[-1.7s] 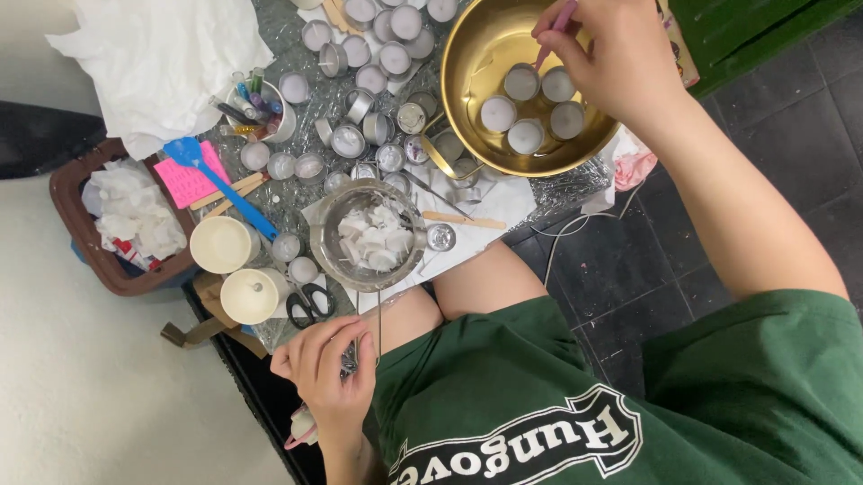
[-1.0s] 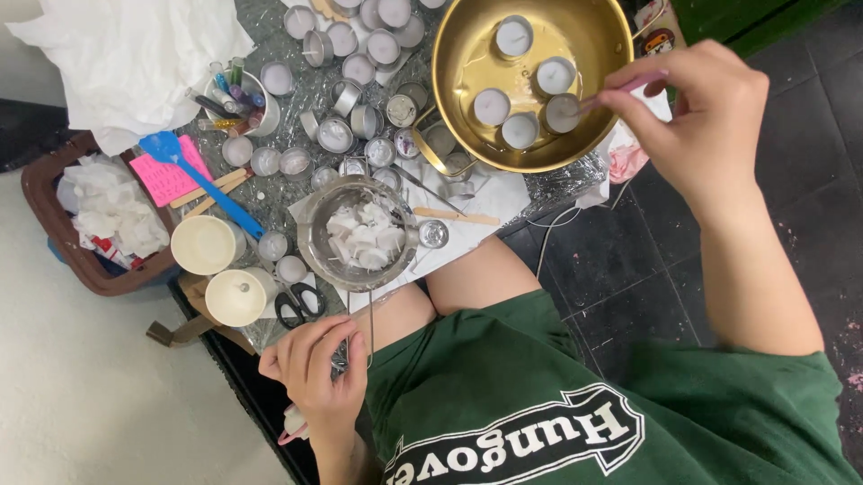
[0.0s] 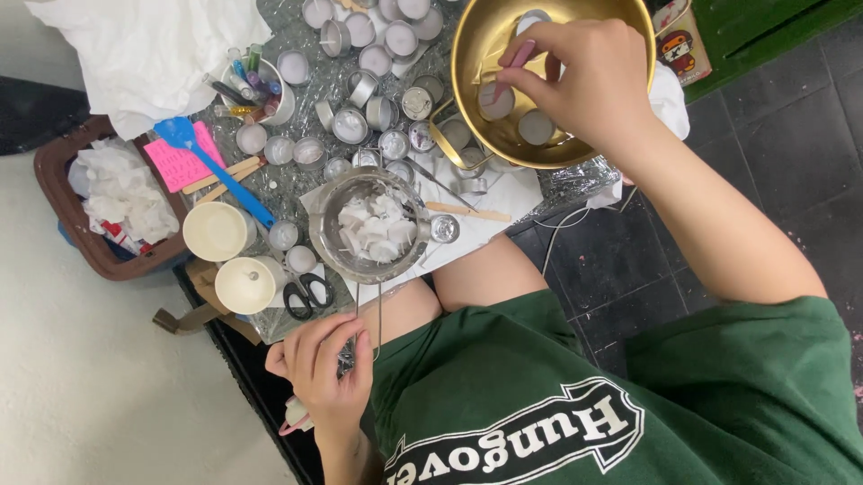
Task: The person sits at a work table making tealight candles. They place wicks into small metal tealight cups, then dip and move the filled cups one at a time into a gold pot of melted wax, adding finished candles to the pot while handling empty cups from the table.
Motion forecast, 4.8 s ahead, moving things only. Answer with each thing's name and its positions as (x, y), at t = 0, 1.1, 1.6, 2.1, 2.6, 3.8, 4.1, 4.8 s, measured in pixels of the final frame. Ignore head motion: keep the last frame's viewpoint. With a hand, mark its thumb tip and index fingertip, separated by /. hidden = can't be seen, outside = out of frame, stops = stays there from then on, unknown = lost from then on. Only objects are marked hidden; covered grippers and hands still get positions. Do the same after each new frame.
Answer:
pink tweezers: (512, 69) (512, 91) (586, 108) (568, 112) (576, 103) (584, 113) (581, 123) (568, 139)
lilac tealight in metal cup: (495, 100) (490, 77) stops
pale tealight in metal cup: (535, 127) (494, 111) (500, 115) stops
right hand: (506, 75)/(516, 67) (505, 101)/(524, 94) (585, 108)/(601, 106) (568, 114)/(589, 113) (580, 102)/(609, 94) (582, 117)/(606, 111) (575, 128)/(604, 120) (563, 141)/(581, 129)

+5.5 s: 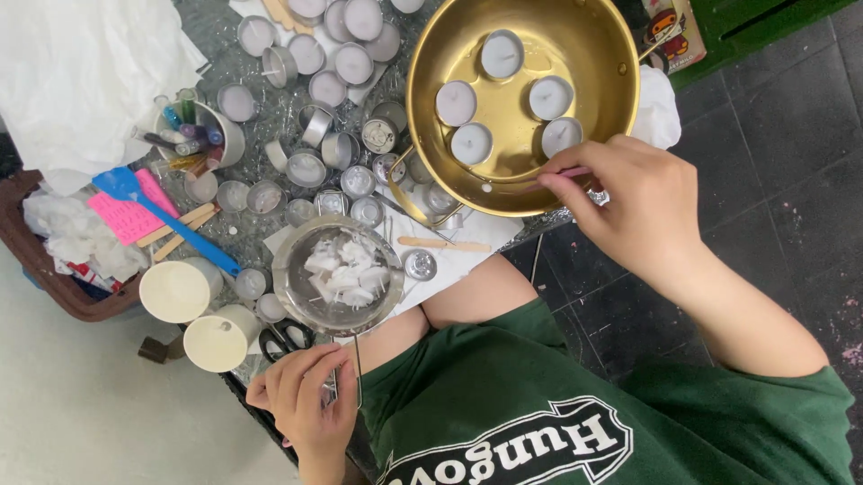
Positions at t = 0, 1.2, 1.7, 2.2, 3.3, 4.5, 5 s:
pink tweezers: (553, 176) (525, 173) (514, 185) (521, 188) (547, 188) (445, 208) (445, 208)
wooden stir stick: (444, 244) (444, 244) (444, 244) (444, 244) (444, 244) (496, 211) (533, 162)
left hand: (350, 356)/(340, 355) (378, 292)/(363, 264) (386, 284)/(367, 248) (406, 271)/(383, 228) (395, 270)/(376, 237) (398, 285)/(382, 259) (402, 276)/(386, 246)
right hand: (545, 177)/(557, 168) (513, 172)/(517, 156) (510, 180)/(519, 167) (522, 185)/(528, 170) (566, 207)/(574, 193) (539, 231)/(542, 226) (597, 175)/(590, 153)

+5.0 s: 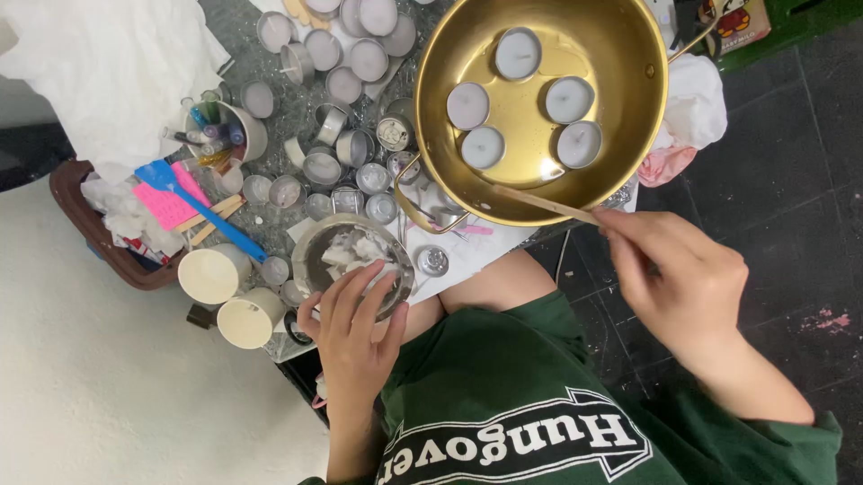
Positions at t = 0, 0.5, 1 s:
wooden stir stick: (546, 203) (552, 214) (480, 274)
left hand: (404, 302)/(388, 276) (419, 283)/(405, 255) (407, 300)/(393, 275)
right hand: (614, 228)/(608, 207) (624, 219)/(624, 207) (513, 281)/(516, 277)

